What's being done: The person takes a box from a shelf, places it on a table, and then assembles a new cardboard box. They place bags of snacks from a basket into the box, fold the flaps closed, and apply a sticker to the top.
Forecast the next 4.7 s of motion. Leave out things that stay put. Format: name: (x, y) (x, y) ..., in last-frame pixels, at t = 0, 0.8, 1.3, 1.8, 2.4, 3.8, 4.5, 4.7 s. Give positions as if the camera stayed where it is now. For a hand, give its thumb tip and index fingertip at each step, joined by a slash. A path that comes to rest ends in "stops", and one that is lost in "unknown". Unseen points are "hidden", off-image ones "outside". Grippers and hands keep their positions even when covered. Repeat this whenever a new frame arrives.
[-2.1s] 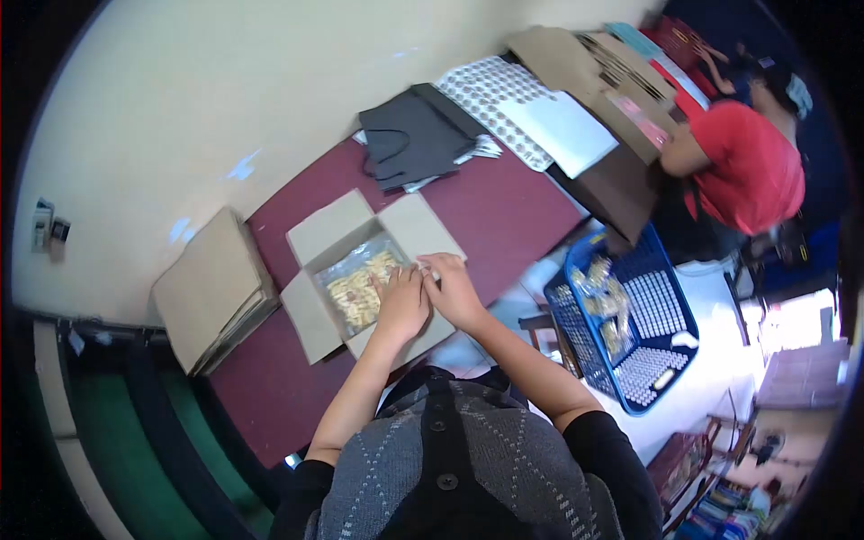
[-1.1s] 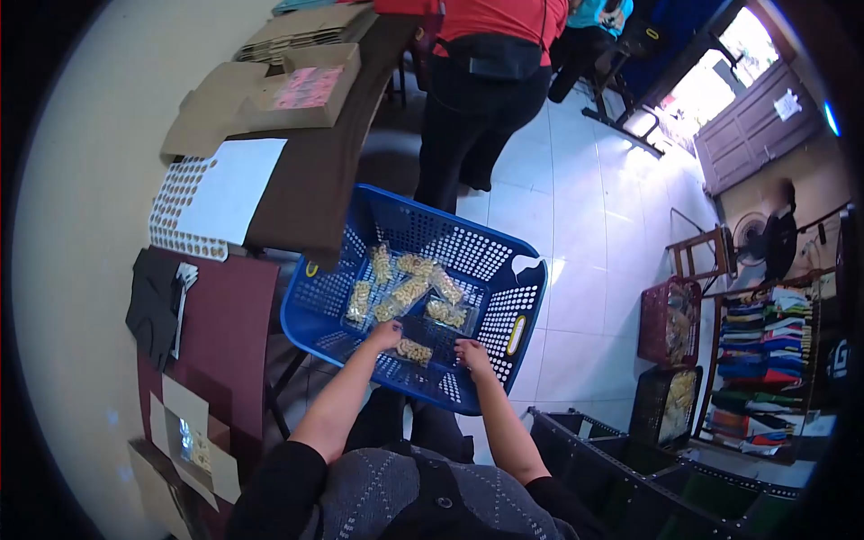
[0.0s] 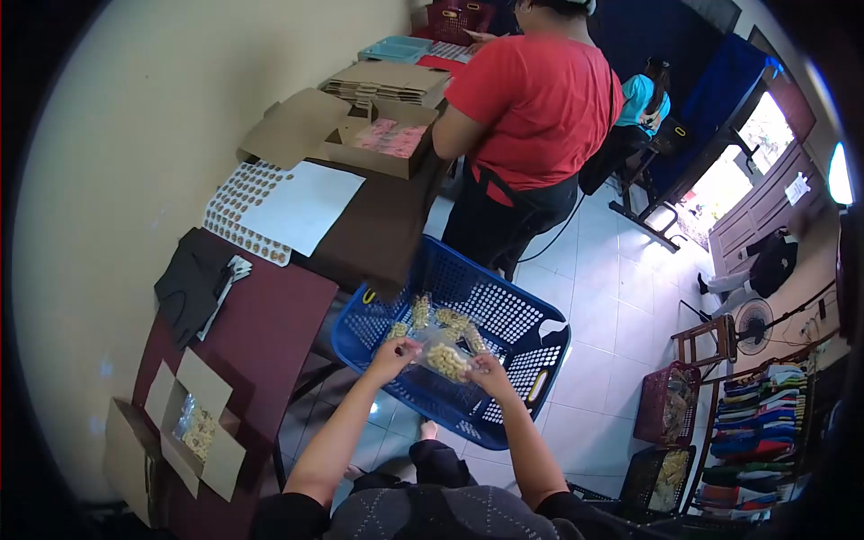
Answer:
clear bag of cashews: (444, 358) (212, 475) (183, 492) (174, 407) (188, 368) (181, 384) (169, 379) (160, 379)
left hand: (420, 357)/(418, 350) (194, 512)/(188, 490) (160, 518)/(158, 503) (138, 424)/(144, 409) (142, 378)/(154, 365) (147, 389)/(142, 375) (131, 399)/(131, 383) (140, 400)/(132, 381)
right hand: (464, 375)/(473, 364) (193, 520)/(188, 493) (162, 518)/(158, 507) (144, 424)/(144, 415) (156, 378)/(158, 366) (145, 369)/(152, 371) (132, 376)/(129, 366) (134, 392)/(124, 377)

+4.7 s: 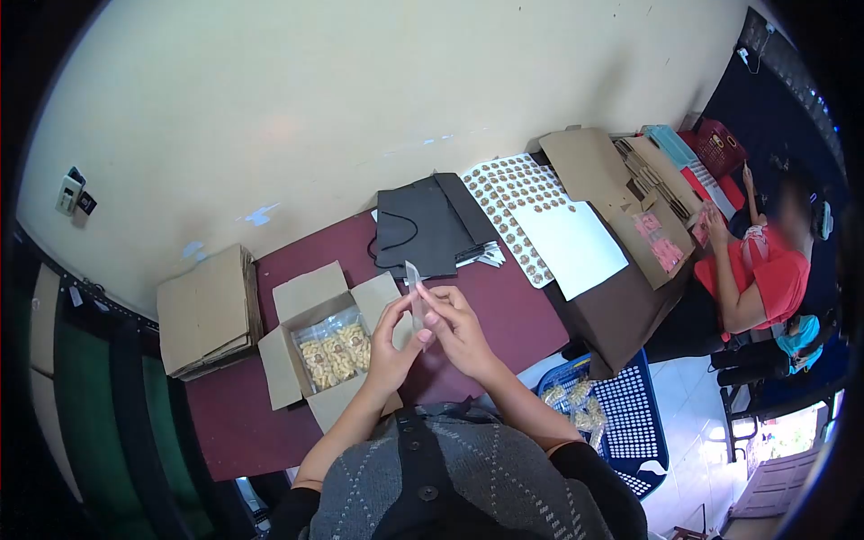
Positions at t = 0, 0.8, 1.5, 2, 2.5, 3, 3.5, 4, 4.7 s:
clear bag of cashews: (417, 302) (425, 342) (424, 327) (400, 323) (374, 360) (347, 348) (334, 342) (329, 333) (330, 309)
left hand: (428, 331)/(416, 296) (396, 330)/(410, 323) (389, 336)/(382, 309) (385, 329)/(373, 305) (344, 381)/(322, 342) (320, 363)/(310, 347) (303, 358)/(300, 341) (318, 349)/(310, 327) (522, 371)/(542, 351)
right hand: (425, 316)/(419, 288) (430, 317)/(420, 322) (434, 299)/(418, 292) (406, 308)/(412, 282) (371, 336)/(367, 321) (355, 340)/(348, 328) (350, 352)/(335, 335) (346, 338)/(343, 311) (547, 424)/(568, 419)

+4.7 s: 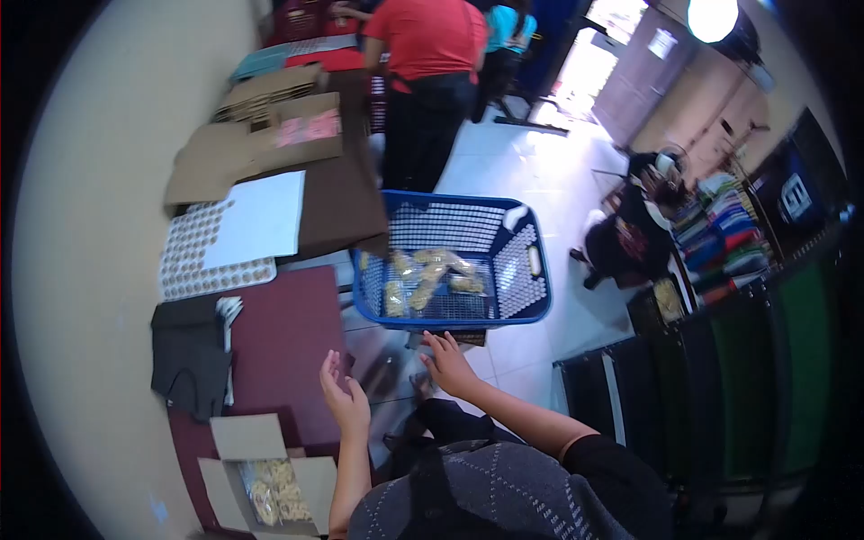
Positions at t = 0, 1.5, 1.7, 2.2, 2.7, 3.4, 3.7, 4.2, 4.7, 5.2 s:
clear bag of cashews: (466, 285) (466, 285) (466, 285) (479, 281) (488, 249) (391, 387) (344, 525) outside outside outside
left hand: (348, 381)/(332, 354) (442, 244)/(426, 233) (466, 254)/(469, 238) (481, 262)/(474, 253) (494, 224)/(487, 220) (411, 402)/(383, 391) outside outside outside outside
right hand: (423, 359)/(427, 333) (478, 272)/(476, 283) (481, 270)/(476, 279) (485, 269)/(484, 272) (511, 223)/(508, 227) (412, 382)/(407, 380) outside outside outside outside

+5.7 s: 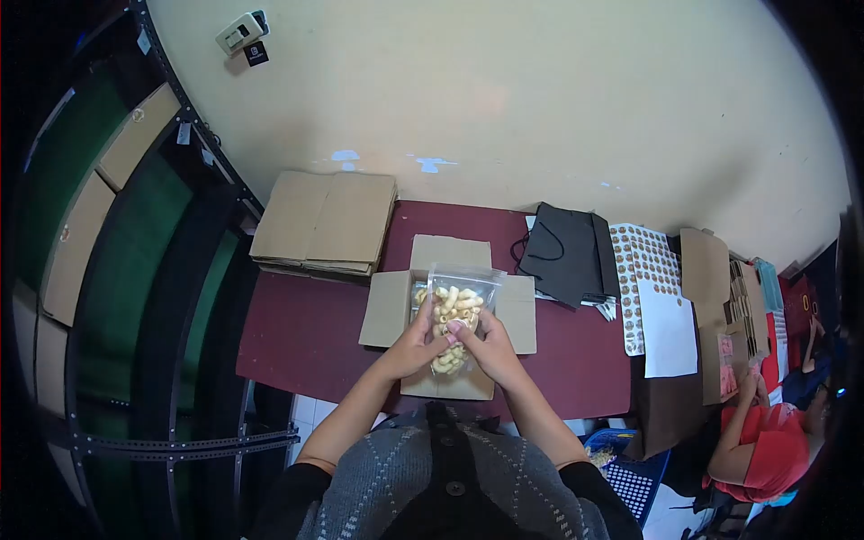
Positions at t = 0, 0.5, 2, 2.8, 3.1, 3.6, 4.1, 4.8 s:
clear bag of cashews: (458, 321) (456, 334) (449, 314) (453, 307) (457, 289) stops
left hand: (453, 338)/(436, 289) (451, 353)/(447, 295) (432, 334)/(431, 329) (427, 317)/(431, 293) (416, 298)/(400, 280) (436, 340)/(439, 315) (471, 325)/(479, 302) (574, 486)/(597, 481)
right hand: (455, 323)/(452, 308) (476, 303)/(477, 308) (472, 338)/(460, 326) (496, 290)/(495, 276) (489, 304)/(497, 291) (447, 329)/(446, 312) (491, 321)/(503, 297) (580, 519)/(587, 520)

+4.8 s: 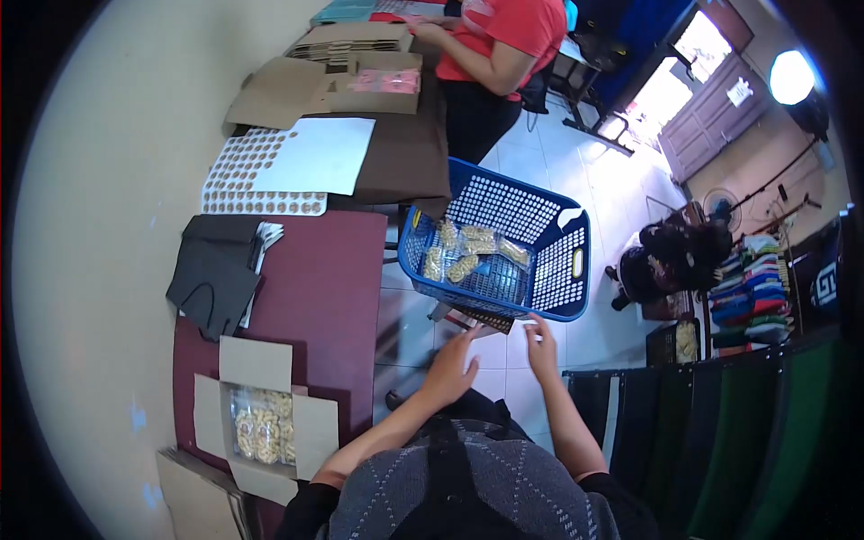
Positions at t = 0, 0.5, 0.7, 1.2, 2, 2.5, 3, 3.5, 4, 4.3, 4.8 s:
clear bag of cashews: (512, 251) (512, 251) (512, 251) (512, 251) (526, 248) (497, 192) (310, 326) (235, 497) (228, 508) (226, 535) outside
left hand: (476, 359)/(475, 329) (535, 241)/(536, 221) (543, 204)/(543, 192) (529, 235)/(540, 223) (532, 235)/(540, 225) (512, 176)/(504, 174) (304, 346)/(295, 328) (241, 529)/(228, 510) (244, 533)/(217, 519) outside/(218, 530) outside
right hand: (527, 327)/(530, 315) (592, 246)/(593, 242) (584, 213)/(582, 213) (540, 248)/(532, 250) (542, 243)/(535, 243) (524, 171)/(515, 170) (319, 322)/(315, 332) (241, 515)/(239, 511) (214, 507)/(217, 508) outside/(222, 539) outside/(245, 537)

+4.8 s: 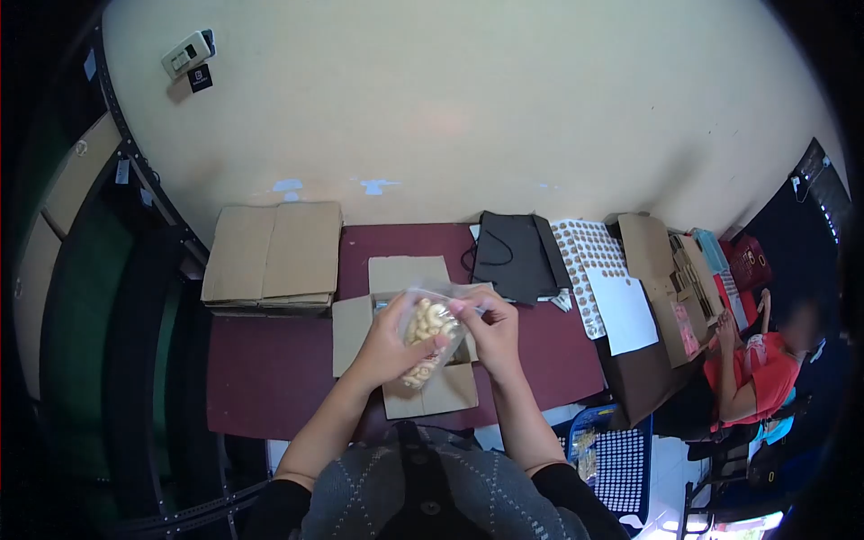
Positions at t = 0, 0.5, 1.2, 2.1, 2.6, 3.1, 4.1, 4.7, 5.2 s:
open cardboard box: (416, 333) (416, 333) (416, 333) (416, 333) (419, 330) (429, 330) (428, 333) (456, 354) (453, 358)
left hand: (448, 334)/(434, 297) (393, 314)/(406, 293) (406, 331)/(419, 325) (399, 347)/(383, 315) (361, 342)/(332, 319) (391, 391)/(409, 352) (381, 327)/(394, 296) (469, 343)/(468, 322) (478, 357)/(469, 318)
right hand: (456, 306)/(456, 312) (476, 317)/(466, 308) (439, 323)/(431, 321) (465, 337)/(480, 321) (422, 357)/(426, 345) (518, 335)/(521, 327) (417, 385)/(419, 357) (483, 378)/(473, 346) (510, 323)/(512, 309)

